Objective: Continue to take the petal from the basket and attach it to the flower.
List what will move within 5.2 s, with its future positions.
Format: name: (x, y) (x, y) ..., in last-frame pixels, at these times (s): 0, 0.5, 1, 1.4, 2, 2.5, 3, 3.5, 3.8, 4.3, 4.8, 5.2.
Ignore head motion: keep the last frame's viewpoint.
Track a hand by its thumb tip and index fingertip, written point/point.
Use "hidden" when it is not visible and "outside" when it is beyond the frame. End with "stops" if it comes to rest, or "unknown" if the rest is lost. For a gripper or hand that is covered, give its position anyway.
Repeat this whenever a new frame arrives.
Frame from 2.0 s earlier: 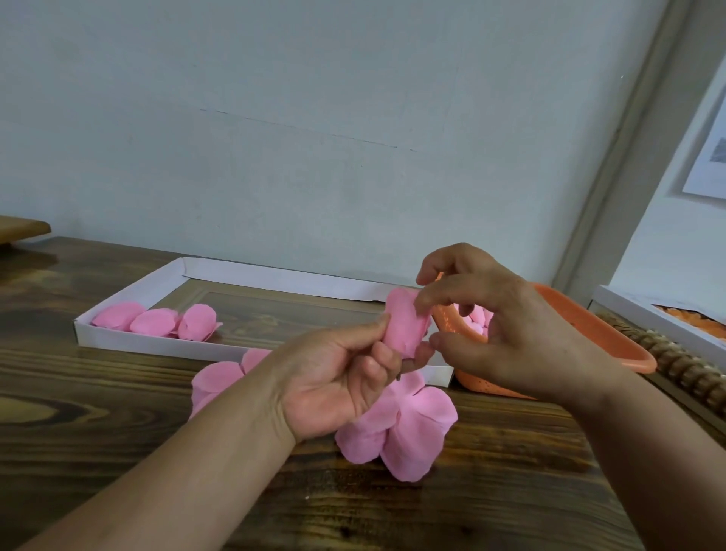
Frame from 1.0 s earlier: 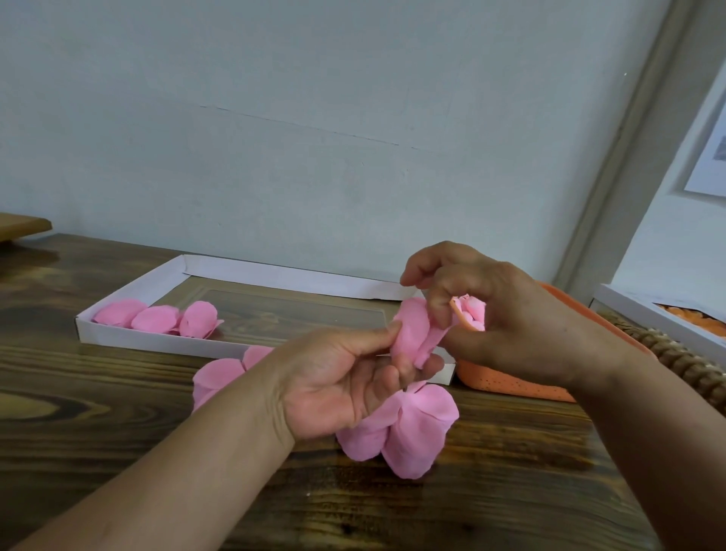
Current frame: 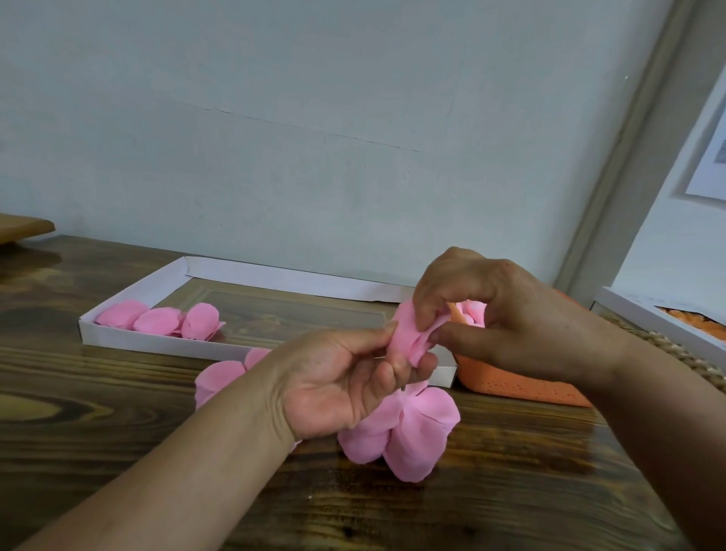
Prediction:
pink fabric rosebud: (412, 333) (414, 338) (414, 336) (414, 344) (411, 341) (420, 338) (426, 342) (422, 340) (395, 309) (393, 310) (388, 316) (364, 321)
left hand: (407, 333)/(440, 350) (407, 336)/(440, 358) (408, 338)/(439, 355) (412, 345)/(439, 361) (408, 342)/(429, 356) (412, 340)/(433, 356) (423, 353)/(436, 372) (426, 354)/(442, 367) (400, 314)/(409, 326) (405, 314)/(422, 311) (416, 318)/(434, 333) (427, 336)/(461, 314)
right hand: (427, 333)/(418, 335) (421, 348)/(407, 349) (425, 343)/(418, 349) (419, 360)/(396, 358) (411, 331)/(414, 345) (411, 339)/(407, 309) (420, 348)/(395, 311) (411, 332)/(393, 308) (438, 317)/(435, 332) (388, 339)/(405, 318) (397, 332)/(396, 330) (372, 352)/(365, 325)

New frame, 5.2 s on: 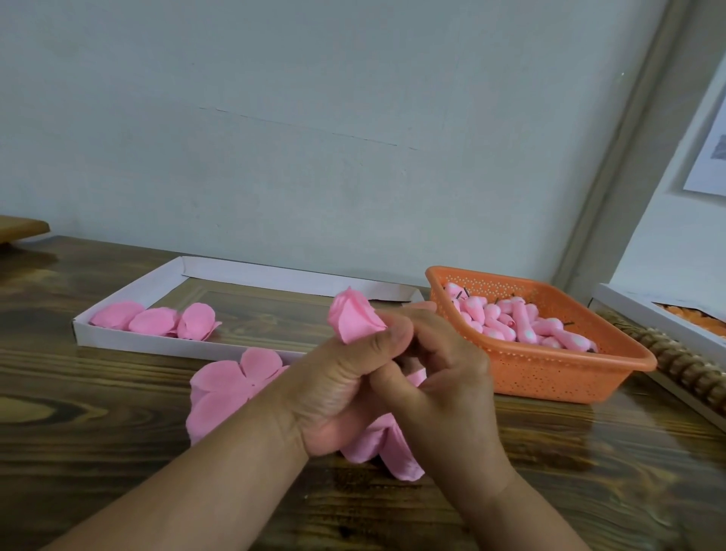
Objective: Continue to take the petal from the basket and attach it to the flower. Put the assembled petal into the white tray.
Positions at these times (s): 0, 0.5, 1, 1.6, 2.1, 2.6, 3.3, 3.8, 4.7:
pink fabric rosebud: (358, 319) (358, 317) (356, 313) (352, 311) (222, 280) (220, 322) (223, 339) (231, 344) (233, 336)
left hand: (420, 333)/(457, 312) (423, 315)/(425, 330) (400, 297)/(422, 332) (391, 301)/(402, 323) (246, 253)/(241, 264) (225, 305)/(231, 320) (246, 312)/(229, 336) (238, 329)/(232, 338) (273, 308)/(257, 299)
right hand: (367, 350)/(359, 323) (363, 366)/(366, 338) (358, 351)/(361, 352) (387, 347)/(384, 351) (420, 331)/(420, 329) (420, 330)/(426, 328) (421, 331)/(425, 329) (426, 315)/(429, 312) (499, 338)/(501, 334)

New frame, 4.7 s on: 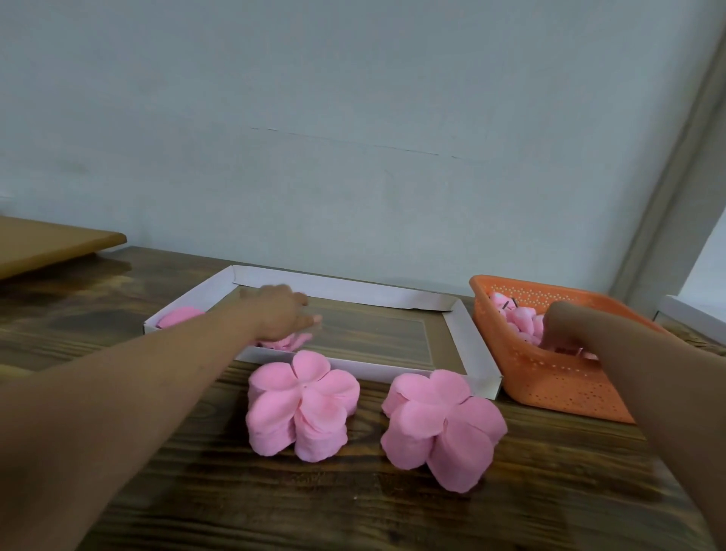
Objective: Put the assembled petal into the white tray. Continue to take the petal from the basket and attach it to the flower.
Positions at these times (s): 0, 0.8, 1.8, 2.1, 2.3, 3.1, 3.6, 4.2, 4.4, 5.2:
pink five-lobed petal sheet: (303, 387) (303, 387) (304, 387) (320, 357) (343, 333) (403, 335) (410, 346) (419, 349) (413, 359) (421, 356)
pink foam bud core: hidden hidden hidden hidden (534, 258) (432, 302) (415, 332) (421, 343) (415, 351) (423, 335)
left hand: (320, 314)/(305, 306) (318, 359)/(331, 355) (307, 365)/(304, 363) (328, 316)/(326, 320) (346, 291)/(339, 299) (376, 307)/(389, 316) (399, 332)/(407, 333) (418, 349)/(438, 337) (412, 349)/(421, 339) (423, 363)/(434, 344)
right hand: (550, 351)/(553, 347) (530, 341)/(532, 332) (532, 340)/(541, 336) (544, 320)/(556, 329) (534, 256)/(546, 273) (425, 317)/(424, 302) (415, 338)/(408, 330) (417, 348)/(414, 340) (410, 358)/(407, 346) (418, 344)/(424, 305)

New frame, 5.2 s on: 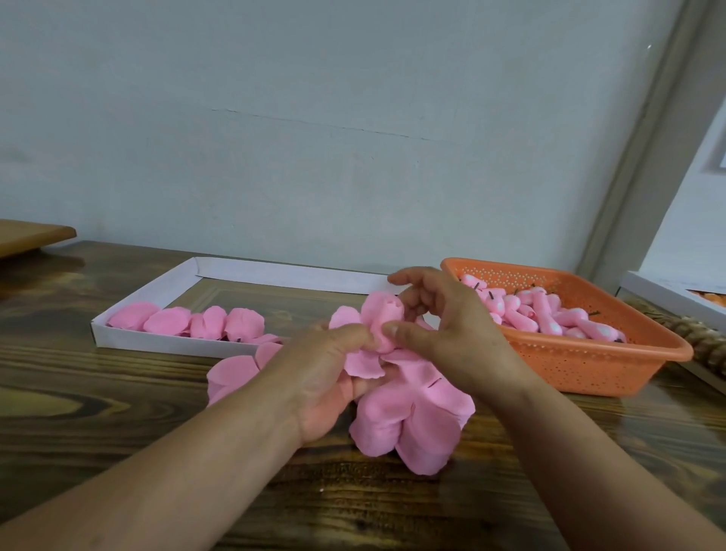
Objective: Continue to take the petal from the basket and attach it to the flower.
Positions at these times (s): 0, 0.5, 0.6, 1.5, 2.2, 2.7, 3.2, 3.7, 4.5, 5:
pink five-lobed petal sheet: (372, 340) (377, 339) (380, 339) (358, 342) (380, 360) (385, 371) (381, 365) (377, 366) (383, 341) (377, 360)
pink foam bud core: (388, 319) (393, 310) (396, 310) (381, 325) (380, 326) (388, 336) (385, 333) (385, 333) hidden hidden
left hand: (388, 348)/(400, 328) (391, 328)/(395, 320) (392, 330)/(398, 324) (351, 325)/(354, 329) (366, 309)/(395, 323) (386, 321)/(413, 352) (386, 355)/(398, 346) (388, 335)/(395, 355) (380, 352)/(398, 356) (364, 327)/(391, 343)
right hand: (383, 328)/(386, 288) (385, 325)/(384, 309) (384, 332)/(386, 318) (364, 345)/(365, 321) (376, 343)/(376, 322) (376, 361)/(383, 333) (376, 356)/(394, 332) (368, 354)/(375, 317) (398, 318)/(393, 322) (365, 340)/(361, 341)

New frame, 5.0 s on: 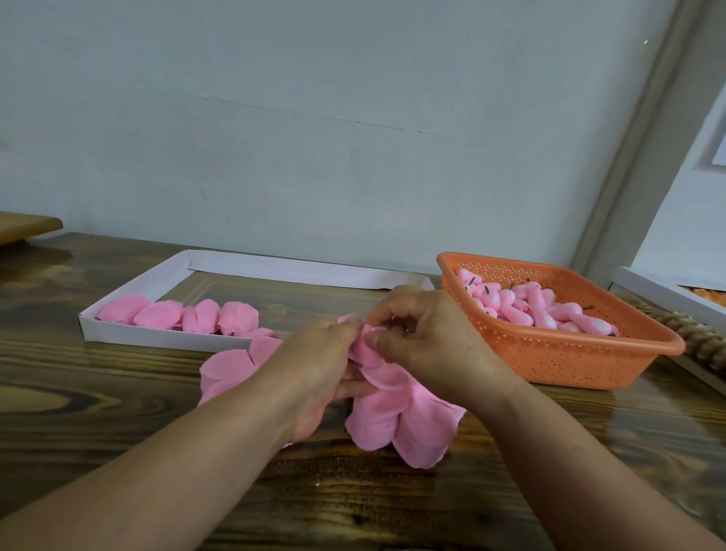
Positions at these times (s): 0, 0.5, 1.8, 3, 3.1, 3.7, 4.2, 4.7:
pink five-lobed petal sheet: (374, 353) (378, 357) (361, 351) (392, 346) (392, 345) (377, 321) (377, 328) (385, 327)
left hand: (361, 320)/(388, 336) (343, 272)/(398, 316) (342, 272)/(409, 334) (386, 343)/(405, 333) (384, 342)/(401, 334) (369, 326)/(388, 322) (383, 340)/(400, 331) (386, 343)/(399, 332)
right hand: (363, 333)/(358, 334) (366, 343)/(367, 348) (354, 350)/(357, 354) (380, 313)/(383, 315) (382, 311)/(379, 310) (390, 350)/(377, 344) (369, 355)/(379, 337) (372, 334)/(386, 329)

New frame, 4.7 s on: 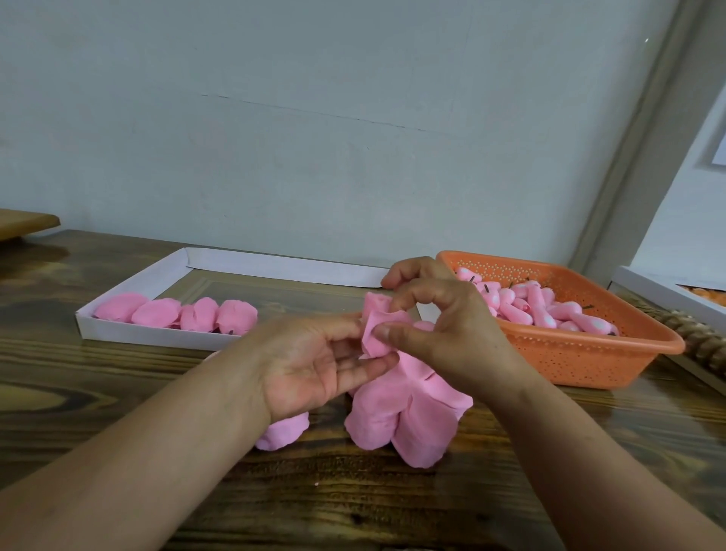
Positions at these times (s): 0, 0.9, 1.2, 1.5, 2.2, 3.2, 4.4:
pink five-lobed petal sheet: (385, 326) (392, 350) (400, 344) (395, 340) (398, 348) (410, 350) (402, 338)
left hand: (385, 342)/(399, 331) (393, 359)/(411, 351) (392, 363)/(415, 337) (388, 338)/(406, 333) (389, 336)/(382, 336) (407, 343)/(415, 331) (397, 335)/(423, 338)
right hand: (371, 333)/(386, 328) (380, 356)/(375, 327) (388, 343)/(389, 321) (380, 341)/(378, 316) (380, 310)/(388, 322) (393, 296)/(402, 318) (394, 325)/(386, 283)

